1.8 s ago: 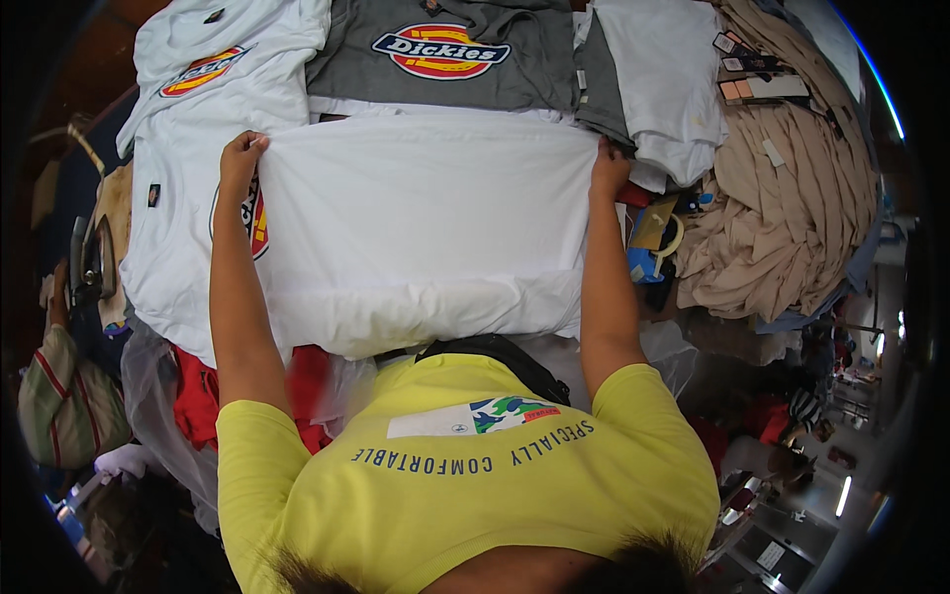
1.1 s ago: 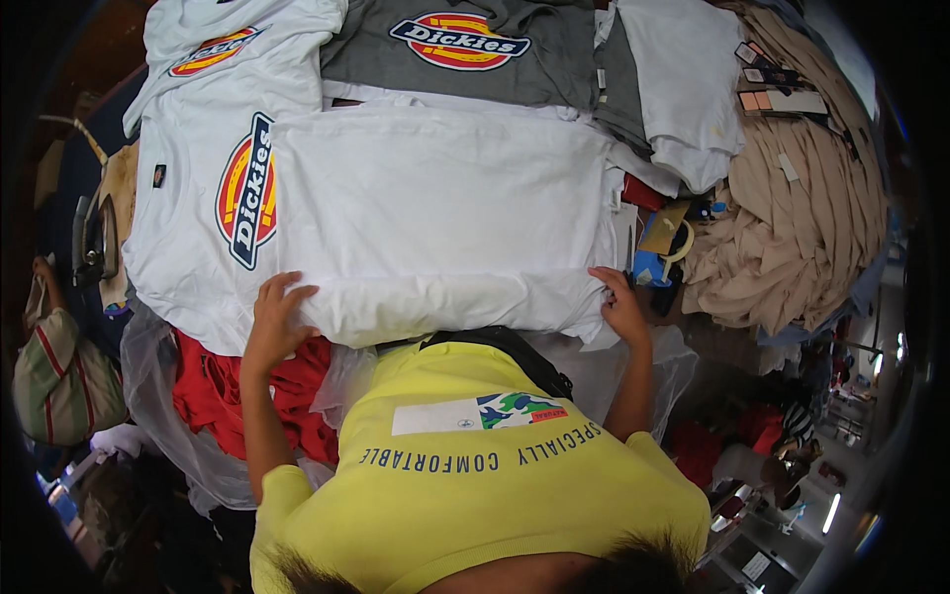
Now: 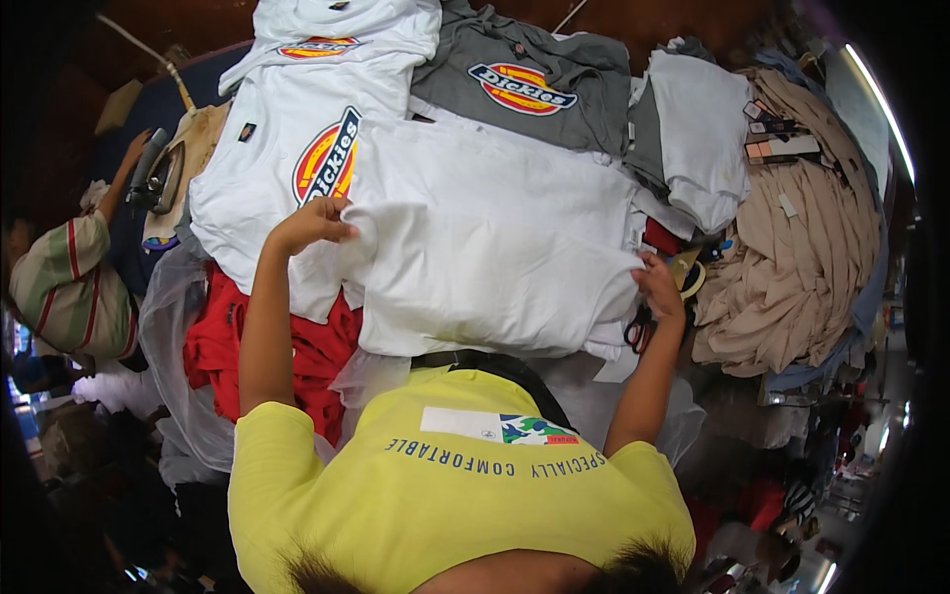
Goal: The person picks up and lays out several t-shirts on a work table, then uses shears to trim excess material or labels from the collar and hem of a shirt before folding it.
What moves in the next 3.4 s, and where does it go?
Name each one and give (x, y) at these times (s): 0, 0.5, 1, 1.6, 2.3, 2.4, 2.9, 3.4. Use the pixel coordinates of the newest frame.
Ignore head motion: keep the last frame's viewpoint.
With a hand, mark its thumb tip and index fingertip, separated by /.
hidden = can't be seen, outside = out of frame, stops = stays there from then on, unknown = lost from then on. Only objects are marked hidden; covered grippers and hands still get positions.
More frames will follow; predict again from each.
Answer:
white Dickies t-shirt: (490, 245) (494, 207) (495, 221) (494, 221) (522, 262) (491, 318) (332, 85) outside
left hand: (354, 229)/(361, 216) (346, 173)/(359, 187) (349, 178)/(358, 180) (337, 190)/(356, 191) (97, 109)/(109, 71) (58, 160)/(66, 118) (143, 55)/(146, 38) (204, 41)/(197, 22)
right hand: (635, 271)/(635, 259) (637, 250)/(623, 249) (627, 265)/(608, 265) (615, 250)/(601, 246) (808, 244)/(803, 216) (820, 253)/(813, 226) outside outside

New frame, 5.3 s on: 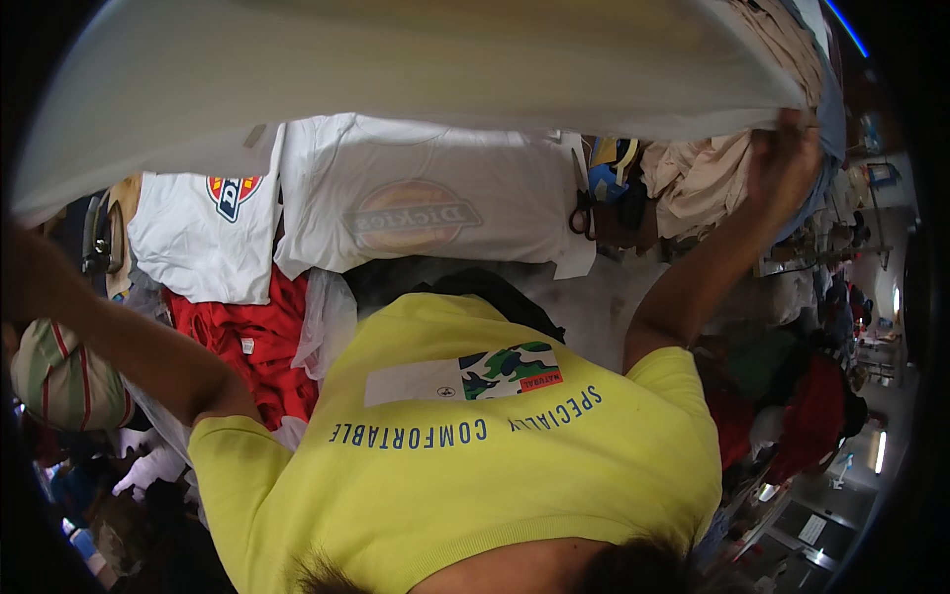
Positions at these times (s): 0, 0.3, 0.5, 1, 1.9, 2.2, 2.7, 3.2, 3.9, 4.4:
white Dickies t-shirt: (416, 67) (413, 136) (395, 160) (379, 162) (401, 163) (398, 156) (396, 128) (378, 121) (393, 118) (397, 127)
right hand: (781, 106)/(786, 98) (735, 28)/(733, 19) (609, 11)/outside (552, 218)/(558, 204) (537, 250)/(556, 226) (534, 243)/(547, 222) (523, 252)/(528, 223) (510, 248)/(515, 223) (521, 256)/(523, 239) (487, 237)/(495, 218)

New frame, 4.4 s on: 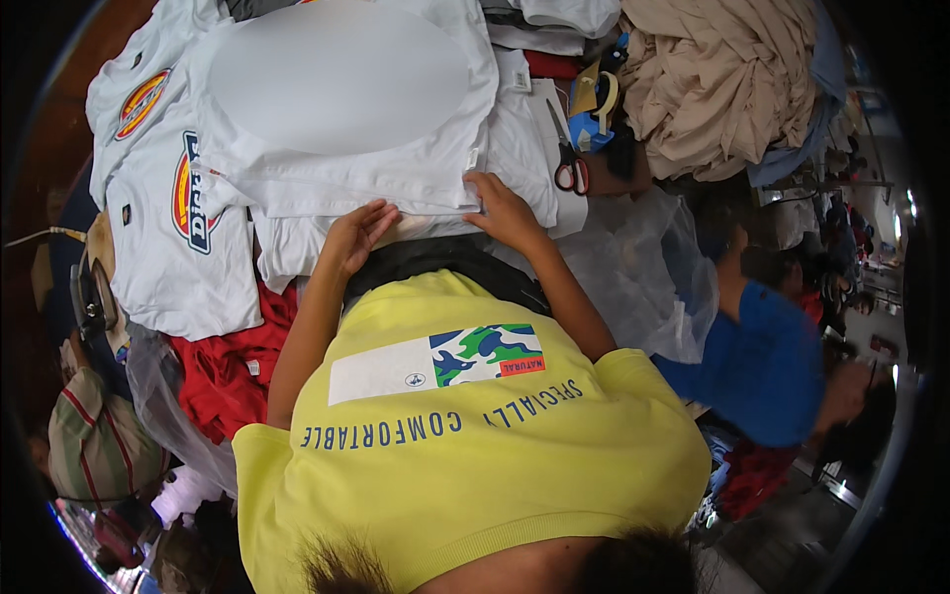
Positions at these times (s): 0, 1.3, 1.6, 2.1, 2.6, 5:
white Dickies t-shirt: (349, 119) (344, 103) (343, 106) (346, 106) (346, 107) (340, 101)
shears with black and red handles: (567, 151) (463, 195) (452, 199) (457, 198) (448, 193) (421, 175)
left hand: (369, 199)/(382, 202) (402, 182)/(392, 168) (410, 190)/(396, 164) (409, 182)/(397, 166) (411, 186)/(400, 169) (374, 171)/(351, 152)
right hand: (470, 210)/(475, 189) (477, 225)/(478, 188) (464, 239)/(469, 192) (469, 232)/(470, 192) (459, 229)/(462, 184) (440, 213)/(445, 169)

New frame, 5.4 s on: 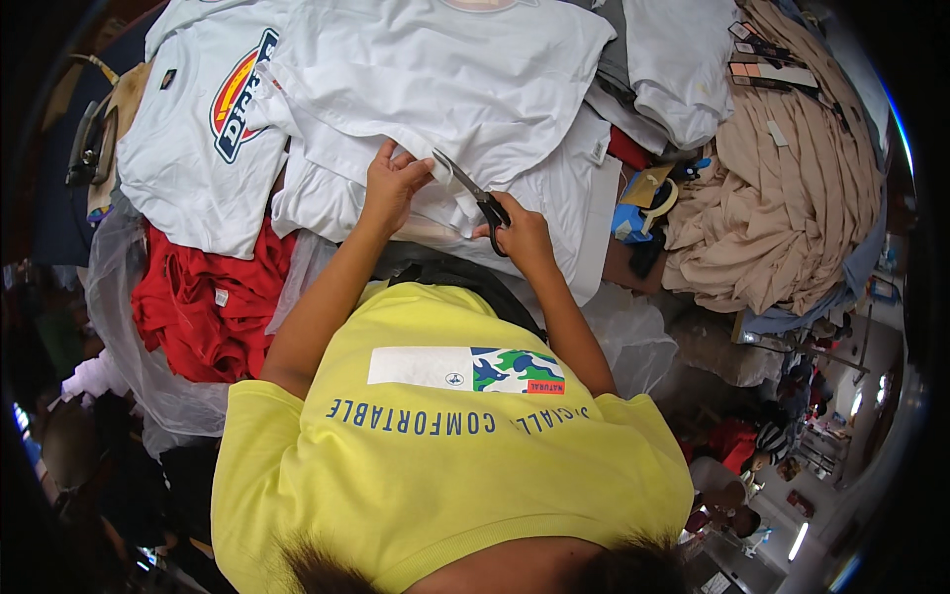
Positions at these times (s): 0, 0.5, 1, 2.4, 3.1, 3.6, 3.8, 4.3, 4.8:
white Dickies t-shirt: (433, 82) (433, 80) (432, 81) (433, 82) (449, 134) stops
shears with black and red handles: (481, 198) (477, 193) (471, 186) (464, 174) (646, 242) (647, 213) (653, 233) (623, 246) (610, 211)
left hand: (431, 165)/(416, 136) (431, 164)/(414, 136) (425, 159)/(409, 133) (422, 168)/(410, 137) (300, 196)/(296, 177) (297, 164)/(295, 160) (296, 158)/(299, 147) (382, 209)/(390, 190) (336, 170)/(330, 150)
right hand: (469, 234)/(493, 195) (469, 231)/(490, 194) (463, 224)/(484, 186) (454, 221)/(476, 177) (617, 259)/(630, 240) (617, 214)/(644, 211) (629, 228)/(658, 228) (610, 259)/(631, 243) (573, 244)/(581, 226)

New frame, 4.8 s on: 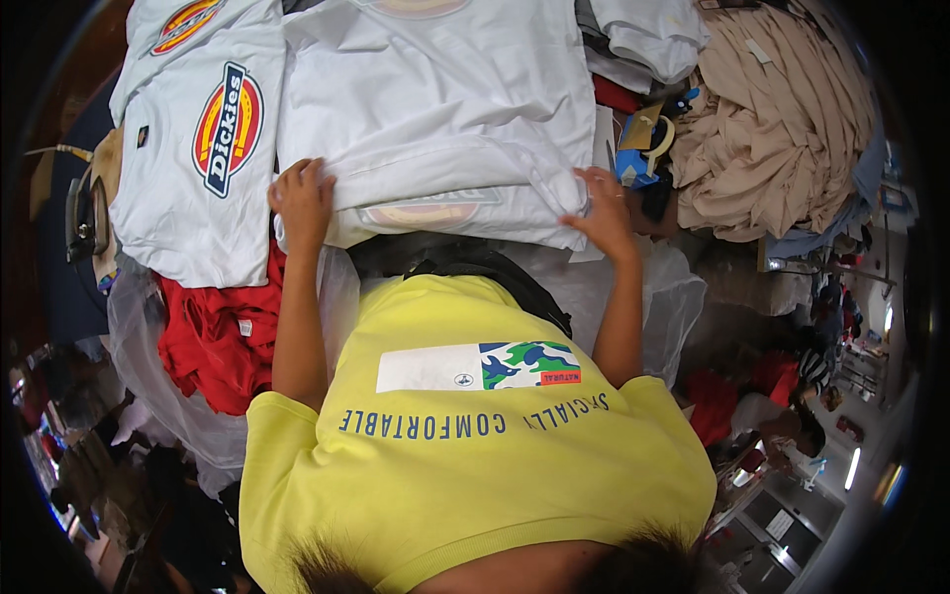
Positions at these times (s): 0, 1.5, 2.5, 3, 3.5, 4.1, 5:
white Dickies t-shirt: (433, 111) (434, 143) (434, 143) (434, 143) (428, 147) (438, 256) (423, 146)
shears with black and red handles: (612, 160) (622, 202) hidden hidden hidden hidden hidden
left hand: (329, 179)/(319, 161) (341, 203)/(327, 177) (359, 209)/(325, 172) unknown
right hand: (581, 201)/(586, 181) (654, 177)/(651, 176) (394, 174)/(385, 140) (363, 171)/(375, 144) (582, 154)/(596, 141) (746, 318)/(741, 295) (621, 162)/(608, 133)

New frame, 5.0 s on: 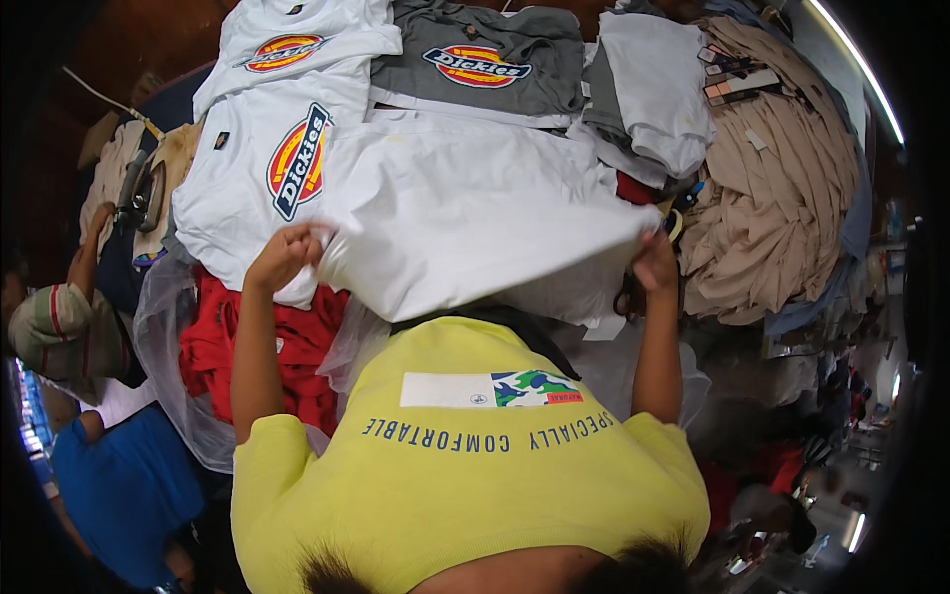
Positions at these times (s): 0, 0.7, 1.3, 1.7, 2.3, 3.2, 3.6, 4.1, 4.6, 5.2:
white Dickies t-shirt: (475, 215) (481, 195) (481, 109) (506, 168) (658, 298) (793, 229) (820, 284) (678, 94) (669, 91) (669, 91)
white Dickies t-shirt: hidden (489, 267) (489, 267) (489, 267) (489, 267) (489, 267) (489, 267) (489, 267) (490, 211) (487, 220)
left hand: (308, 234)/(331, 225) (327, 179)/(337, 181) (132, 59)/(146, 45) (216, 31)/(243, 22) (532, 260)/(577, 218) (749, 178)/(763, 145) (713, 392)/(736, 400) (437, 214)/(439, 185) (344, 269)/(338, 248) (313, 234)/(311, 223)
right hand: (635, 245)/(626, 221) (656, 140)/(649, 132) (783, 126)/(783, 107) (759, 156)/(758, 150) (585, 238)/(591, 174) (839, 272)/(854, 270) (713, 213)/(738, 175) (659, 91)/(663, 86) (575, 293)/(586, 279) (696, 203)/(702, 196)

